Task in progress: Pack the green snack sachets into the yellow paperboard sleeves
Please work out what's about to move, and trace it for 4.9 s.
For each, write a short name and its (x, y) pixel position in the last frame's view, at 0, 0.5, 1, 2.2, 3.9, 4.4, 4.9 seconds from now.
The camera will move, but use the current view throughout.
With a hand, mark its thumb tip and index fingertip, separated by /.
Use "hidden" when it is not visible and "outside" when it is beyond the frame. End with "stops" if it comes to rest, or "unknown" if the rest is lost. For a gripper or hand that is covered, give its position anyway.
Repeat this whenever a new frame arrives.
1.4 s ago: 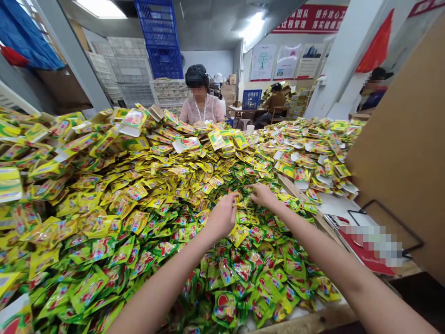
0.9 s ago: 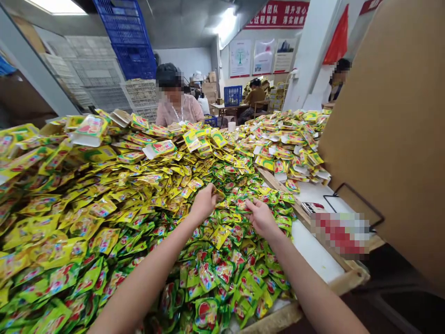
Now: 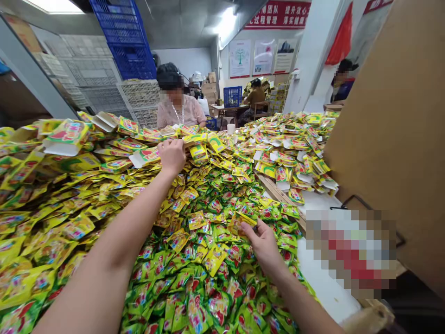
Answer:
yellow paperboard sleeve: (189, 141) (200, 245) (185, 254) (190, 279) (267, 170) hidden hidden
small bunch of snack sachets: (243, 223) (217, 263) (197, 316) (170, 288) hidden hidden hidden
left hand: (186, 147)/(187, 146) (191, 254)/(191, 266) (198, 275)/(183, 255) (192, 302)/(178, 267) (173, 280)/(167, 255) (142, 267)/(136, 255) (180, 278)/(178, 276)
right hand: (241, 222)/(239, 220) (217, 272)/(208, 265) (198, 317)/(191, 319) (166, 282)/(175, 278) (268, 166)/(272, 163) (204, 220)/(211, 223) (172, 285)/(178, 274)

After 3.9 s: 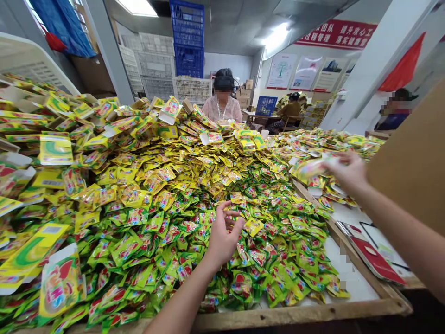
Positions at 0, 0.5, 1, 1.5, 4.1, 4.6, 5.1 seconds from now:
small bunch of snack sachets: hidden hidden (241, 213) (252, 218) (250, 217) (257, 218) (262, 204)
yellow paperboard sleeve: hidden hidden hidden hidden hidden (203, 165) (237, 217)
left hand: (241, 218)/(232, 205) (221, 204)/(212, 198) (246, 218)/(239, 220) (237, 220)/(238, 220) unknown
right hand: (321, 161)/(323, 161) (248, 196)/(252, 200) (244, 218)/(240, 218) (253, 217)/(252, 216) (248, 216)/(245, 216) (258, 207)/(257, 208) (260, 212)/(259, 202)

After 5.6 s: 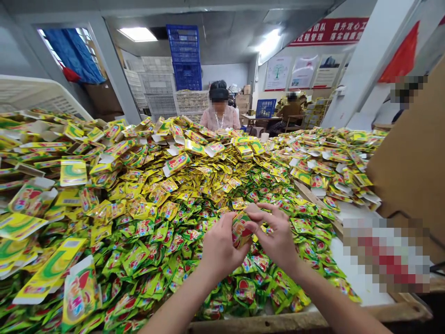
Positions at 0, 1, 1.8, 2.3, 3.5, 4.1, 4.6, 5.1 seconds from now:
yellow paperboard sleeve: (240, 230) (266, 219) hidden hidden hidden hidden hidden hidden
small bunch of snack sachets: hidden hidden (236, 200) (239, 216) (266, 222) (255, 234) (254, 222) (244, 224)
yellow paperboard sleeve: hidden hidden hidden hidden (242, 205) (232, 220) (236, 229) (240, 233)
left hand: (247, 237)/(239, 218) (239, 223)/(230, 211) (220, 222)/(209, 218) (220, 216)/(219, 219) (240, 213)/(245, 215) (244, 222)/(236, 211) (231, 233)/(234, 214) (241, 237)/(239, 220)
right hand: (243, 223)/(247, 219) (265, 202)/(270, 191) (233, 197)/(236, 196) (240, 209)/(243, 215) (271, 219)/(267, 220) (252, 242)/(247, 234) (248, 230)/(253, 224) (244, 225)/(247, 226)

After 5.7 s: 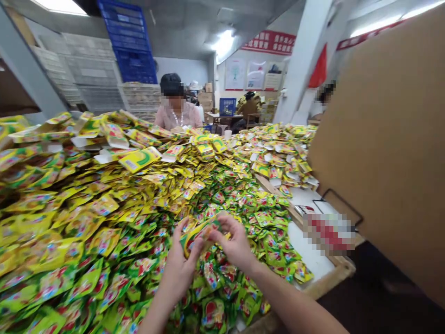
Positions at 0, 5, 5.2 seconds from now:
right hand: (211, 229)/(213, 225) (263, 276)/(260, 267) unknown

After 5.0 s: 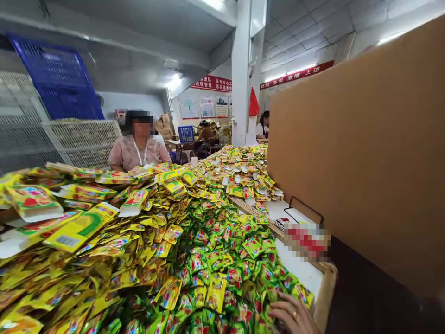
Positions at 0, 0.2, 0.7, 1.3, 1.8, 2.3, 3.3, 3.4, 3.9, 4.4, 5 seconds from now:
heap of filled yellow sleeves: (243, 172) (243, 172) (243, 172) (243, 172) (252, 165) (249, 163) (242, 154) (241, 153) (238, 147) (235, 133) (237, 139)
yellow paperboard sleeve: hidden hidden hidden hidden hidden hidden hidden hidden (215, 159) (220, 147) (243, 136)
yellow paperboard sleeve: hidden hidden hidden hidden hidden (210, 195) (217, 192) (215, 193) (209, 203) stops

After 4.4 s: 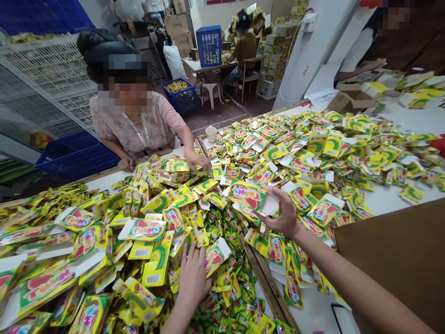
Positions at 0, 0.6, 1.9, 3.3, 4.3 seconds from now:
heap of filled yellow sleeves: (306, 169) (302, 170) (286, 168) (297, 167) (300, 170)
yellow paperboard sleeve: (252, 198) (322, 147) hidden hidden hidden
yellow paperboard sleeve: (216, 256) (218, 259) (222, 259) (227, 249) (226, 251)
left hand: (206, 276)/(206, 253) (207, 278)/(207, 258) (214, 278)/(208, 257) (228, 250)/(221, 229) (227, 221)/(218, 205)
right hand: (256, 211)/(268, 188) (279, 159)/(289, 150) (227, 179)/(230, 174) (250, 193)/(247, 188) (235, 192)/(238, 191)

